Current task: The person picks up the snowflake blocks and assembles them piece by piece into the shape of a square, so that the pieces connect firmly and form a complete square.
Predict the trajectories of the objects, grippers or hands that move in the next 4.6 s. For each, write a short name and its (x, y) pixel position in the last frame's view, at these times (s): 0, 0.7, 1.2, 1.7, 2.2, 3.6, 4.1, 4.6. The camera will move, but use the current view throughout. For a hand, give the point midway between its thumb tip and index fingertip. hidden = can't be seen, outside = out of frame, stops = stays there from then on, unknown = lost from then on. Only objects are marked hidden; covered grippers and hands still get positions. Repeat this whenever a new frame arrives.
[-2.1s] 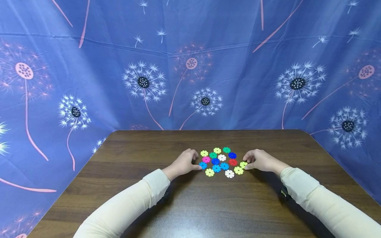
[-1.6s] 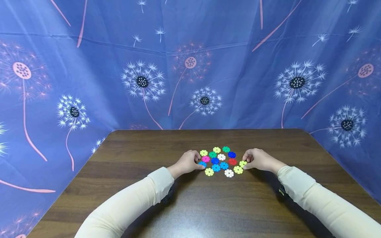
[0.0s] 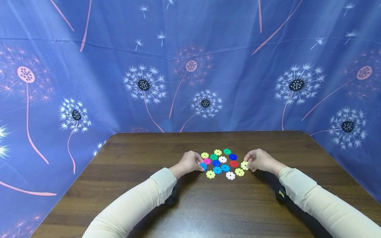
light blue snowflake block: (203, 166) (200, 163) (197, 160) (194, 158) (194, 159) (196, 161) stops
yellow snowflake block: (245, 165) (243, 162) (235, 163) (226, 163) (217, 162) (203, 162) (203, 164) (201, 165)
left hand: (207, 169) (203, 166) (202, 162) (199, 160) (198, 161) (201, 163) (201, 165) (202, 166)
right hand: (251, 167) (247, 165) (239, 166) (230, 165) (220, 164) (207, 163) (205, 165) (204, 167)

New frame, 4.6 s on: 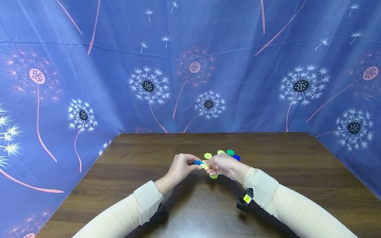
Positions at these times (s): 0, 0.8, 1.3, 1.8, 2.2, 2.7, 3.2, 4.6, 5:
right hand: (207, 167) (204, 166) (207, 167) (211, 166) (214, 166) (225, 158) (235, 152) (241, 155) (239, 158)

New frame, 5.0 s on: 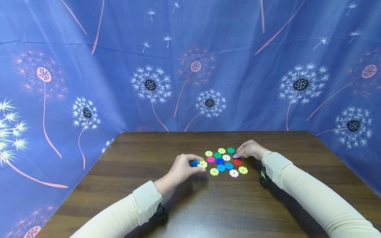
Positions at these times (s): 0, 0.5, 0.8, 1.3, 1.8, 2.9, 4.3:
dark blue snowflake block: (236, 155) (235, 156) (235, 156) (236, 157) (237, 157) (230, 153) (210, 161)
right hand: (240, 156) (240, 158) (240, 158) (240, 158) (241, 157) (234, 153) (215, 161)

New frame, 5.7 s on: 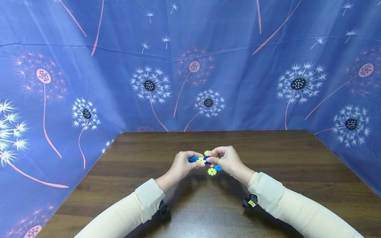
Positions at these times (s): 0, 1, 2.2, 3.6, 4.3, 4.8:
red snowflake block: (234, 164) (234, 164) (234, 164) (231, 164) (230, 159) (228, 156)
right hand: (211, 160) (218, 157) (238, 160) (238, 167) (237, 160) (235, 156)

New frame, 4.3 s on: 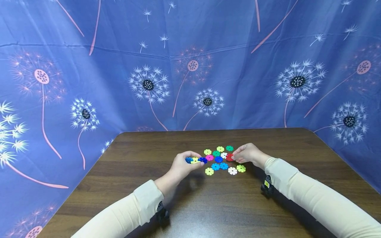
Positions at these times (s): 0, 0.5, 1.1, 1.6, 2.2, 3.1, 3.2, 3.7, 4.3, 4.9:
red snowflake block: (230, 157) (228, 155) (222, 157) (217, 159) (214, 159) (214, 161) (214, 161) (212, 163) stops
right hand: (237, 159) (234, 155) (228, 157) (222, 158) (219, 158) (217, 159) (216, 160) (214, 161) (214, 161) (216, 158)

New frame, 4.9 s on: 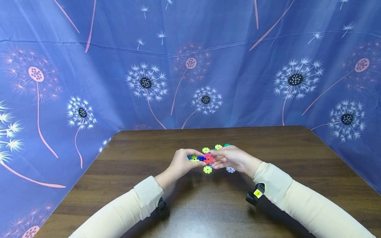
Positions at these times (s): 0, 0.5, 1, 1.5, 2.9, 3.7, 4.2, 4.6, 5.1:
green snowflake block: (227, 145) (227, 145) (227, 145) (227, 145) (228, 148) (223, 147) (218, 151) (214, 153) (213, 153)
right hand: (214, 156) (229, 145) (234, 142) (233, 143) (232, 148) (227, 147) (223, 152) (219, 154) (219, 156)

